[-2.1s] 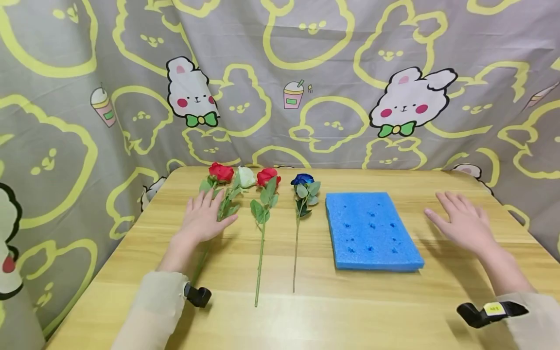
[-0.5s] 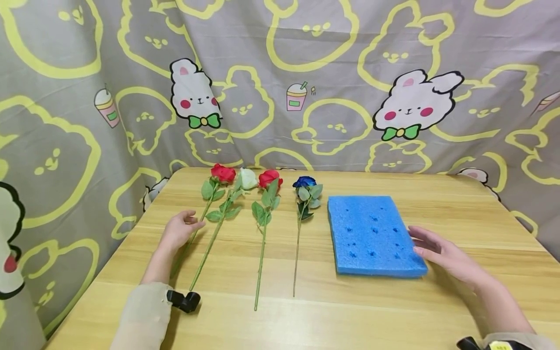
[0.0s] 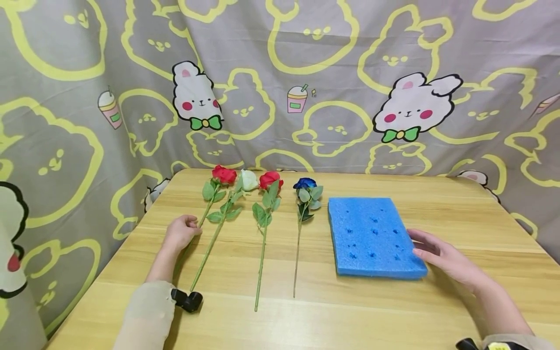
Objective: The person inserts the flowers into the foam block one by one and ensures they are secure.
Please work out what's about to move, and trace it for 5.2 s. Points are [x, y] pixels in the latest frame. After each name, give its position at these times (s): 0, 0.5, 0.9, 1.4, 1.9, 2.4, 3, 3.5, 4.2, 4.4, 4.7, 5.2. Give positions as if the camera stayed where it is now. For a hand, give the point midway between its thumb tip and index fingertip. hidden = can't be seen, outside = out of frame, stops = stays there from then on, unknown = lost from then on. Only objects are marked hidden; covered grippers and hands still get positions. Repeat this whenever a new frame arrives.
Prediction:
red artificial rose: [213, 200] [214, 200] [212, 199] [212, 199] [210, 187] [223, 174] [261, 164] [296, 158] [337, 148] [347, 146] [354, 147] [360, 141]
left hand: [196, 226] [196, 226] [199, 228] [199, 225] [203, 218] [216, 210] [252, 207] [285, 204] [327, 198] [335, 196] [341, 196] [351, 191]
right hand: [414, 242] [414, 241] [415, 242] [416, 243] [415, 249] [415, 252] stops

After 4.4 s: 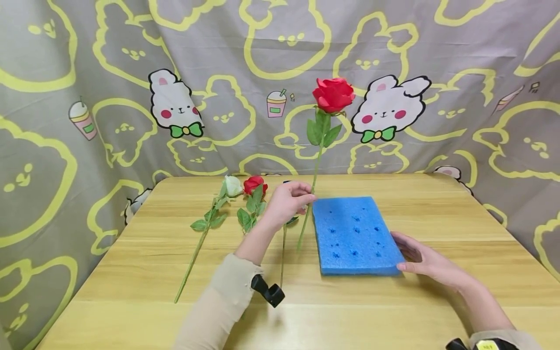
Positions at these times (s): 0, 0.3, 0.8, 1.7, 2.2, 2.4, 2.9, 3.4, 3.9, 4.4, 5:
red artificial rose: [321, 148] [328, 148] [334, 143] [361, 135] [367, 133] [370, 134] [373, 138] [376, 140] [378, 143] [380, 148] [381, 150]
left hand: [316, 197] [321, 196] [331, 191] [360, 179] [367, 173] [369, 171] [375, 172] [376, 176] [375, 180] [375, 186] [374, 185]

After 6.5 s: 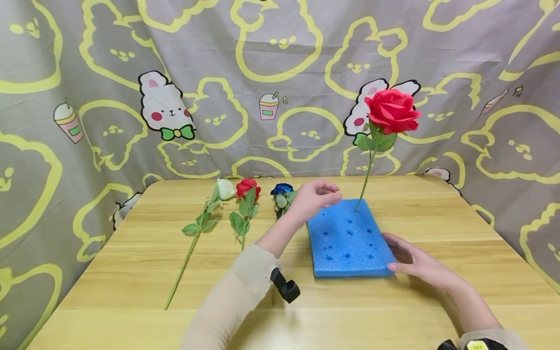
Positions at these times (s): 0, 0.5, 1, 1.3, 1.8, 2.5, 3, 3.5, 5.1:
left hand: [342, 194] [301, 199] [256, 205] [235, 211] [205, 219] [187, 233] [191, 238] [192, 242] [198, 252]

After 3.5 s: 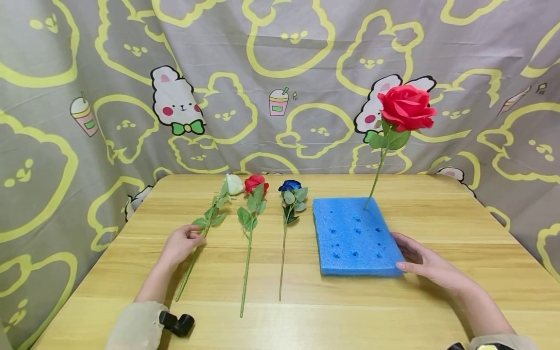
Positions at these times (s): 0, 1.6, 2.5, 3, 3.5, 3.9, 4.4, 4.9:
white artificial rose: [210, 223] [213, 225] [216, 203] [234, 195] [252, 185] [272, 177] [295, 167] [313, 151]
left hand: [201, 236] [206, 246] [213, 228] [230, 222] [252, 211] [270, 207] [295, 196] [314, 180]

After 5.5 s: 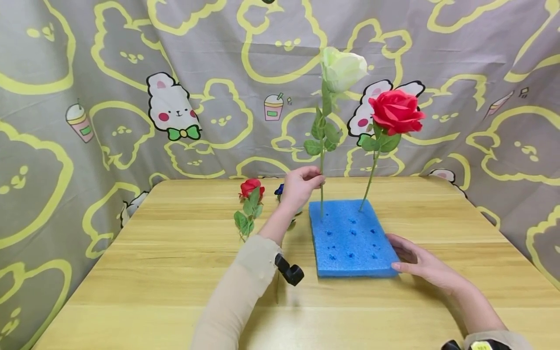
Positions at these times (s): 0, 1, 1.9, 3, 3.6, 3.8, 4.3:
white artificial rose: [323, 149] [330, 149] [332, 155] stops
left hand: [326, 176] [331, 174] [333, 186] [333, 191] [332, 192] [330, 192] [308, 196]

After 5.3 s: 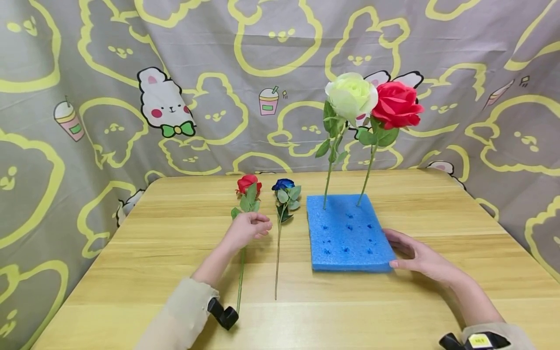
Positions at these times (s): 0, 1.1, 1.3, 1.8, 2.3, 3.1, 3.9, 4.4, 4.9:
blue artificial rose: [280, 223] [281, 222] [281, 222] [286, 223] [279, 213] [276, 197] [301, 186] [328, 180] [357, 178]
left hand: [270, 223] [280, 243] [281, 245] [283, 251] [280, 244] [278, 235] [301, 234] [326, 226] [353, 221]

